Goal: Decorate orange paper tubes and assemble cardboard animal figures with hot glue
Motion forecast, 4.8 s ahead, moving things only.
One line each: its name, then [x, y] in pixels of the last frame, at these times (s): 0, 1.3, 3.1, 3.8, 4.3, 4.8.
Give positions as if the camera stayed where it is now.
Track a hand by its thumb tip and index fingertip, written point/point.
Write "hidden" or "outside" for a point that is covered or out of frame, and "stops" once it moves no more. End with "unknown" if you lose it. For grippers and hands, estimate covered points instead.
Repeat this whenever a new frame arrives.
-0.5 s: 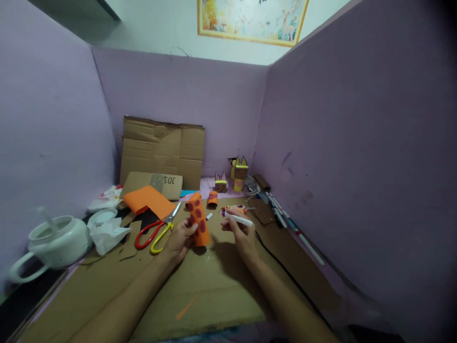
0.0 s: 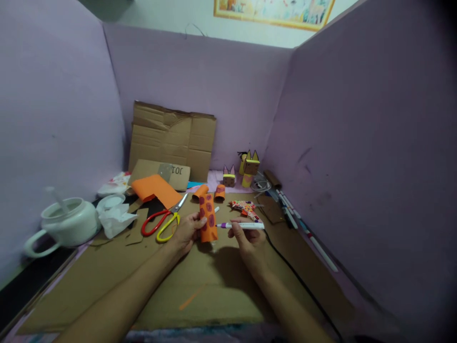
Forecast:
long orange tube with purple spots: [208, 218] [218, 220] hidden [198, 209] stops
white and purple marker: [241, 226] [252, 219] [220, 238] stops
left hand: [212, 220]/[210, 216] [210, 231]/[211, 215] unknown
right hand: [233, 223]/[232, 222] [235, 222]/[241, 208] unknown

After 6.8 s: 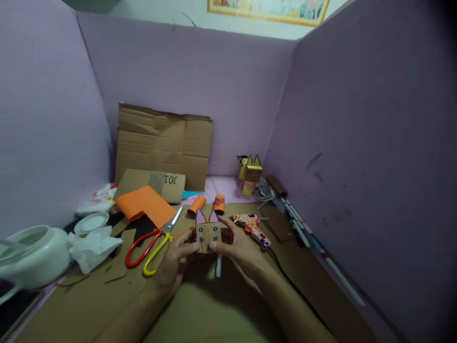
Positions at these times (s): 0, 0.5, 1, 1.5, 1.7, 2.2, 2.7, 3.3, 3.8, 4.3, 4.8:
white and purple marker: [218, 264] [218, 264] [218, 264] [218, 264] [218, 264] [227, 257] [239, 234] [218, 244] [219, 247] [219, 251] [216, 254]
white marker cap: [217, 227] [217, 227] [217, 227] [217, 227] [217, 227] [217, 227] [209, 228] [198, 230] [203, 232] [205, 240] [201, 241]
cardboard animal head with pink ears: [208, 236] [206, 237] [164, 207] [186, 218] [173, 217] [166, 226] stops
left hand: [202, 243]/[208, 228] [202, 245]/[197, 220] [160, 219]/[158, 210] [180, 226]/[162, 209] [173, 223]/[153, 209] [182, 231]/[171, 212] [224, 228]/[224, 228] [203, 229]/[201, 225] [211, 232]/[206, 227] [216, 241]/[213, 241] [214, 239]/[212, 246]
right hand: [210, 243]/[215, 215] [207, 249]/[215, 212] [220, 198]/[227, 195] [215, 235]/[224, 231] [216, 233]/[223, 227] [222, 264]/[229, 249] [246, 240]/[241, 238] [231, 253]/[222, 252] [229, 253]/[221, 253] [228, 253]/[227, 260] [227, 260]/[224, 267]

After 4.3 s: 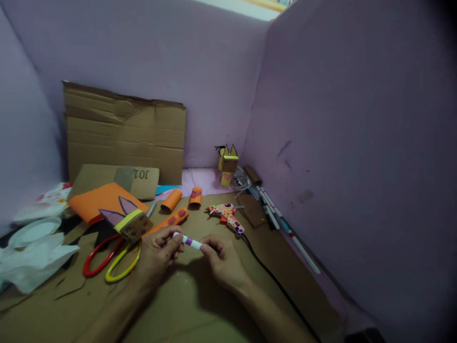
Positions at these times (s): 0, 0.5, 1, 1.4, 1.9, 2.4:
white and purple marker: [195, 245] [192, 248] [282, 245] [307, 253] hidden hidden
white marker cap: [177, 236] [173, 238] [261, 228] hidden hidden hidden
left hand: [186, 236]/[184, 236] [184, 234]/[183, 242] [190, 238]/[193, 232] [201, 250]/[205, 249] [123, 213]/[117, 205] [121, 227]/[123, 215]
right hand: [201, 246]/[200, 254] [198, 254]/[196, 261] [284, 251]/[276, 247] [309, 260]/[306, 254] [233, 235]/[230, 231] [138, 231]/[144, 207]

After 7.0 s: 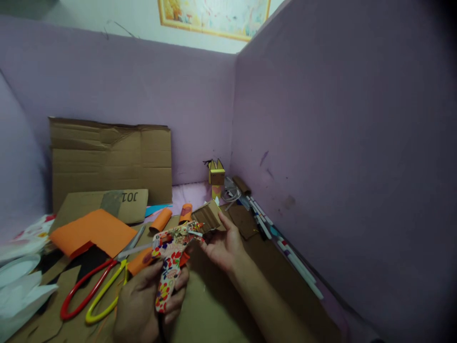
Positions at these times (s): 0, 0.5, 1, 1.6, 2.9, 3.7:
colorful patterned hot glue gun: [174, 250] [169, 249] [177, 247] [178, 246] [98, 236] [146, 248]
short orange tube with purple heart: [186, 212] [186, 212] [186, 212] [186, 212] hidden [205, 243]
left hand: [169, 261]/[178, 269] [164, 263]/[176, 265] [178, 268]/[177, 265] [178, 269]/[175, 264] [99, 254]/[113, 262] [139, 262]/[158, 255]
right hand: [217, 213]/[205, 216] [216, 215]/[203, 218] [211, 217]/[202, 221] [212, 217]/[203, 220] [173, 212]/[184, 203] [195, 245]/[203, 235]

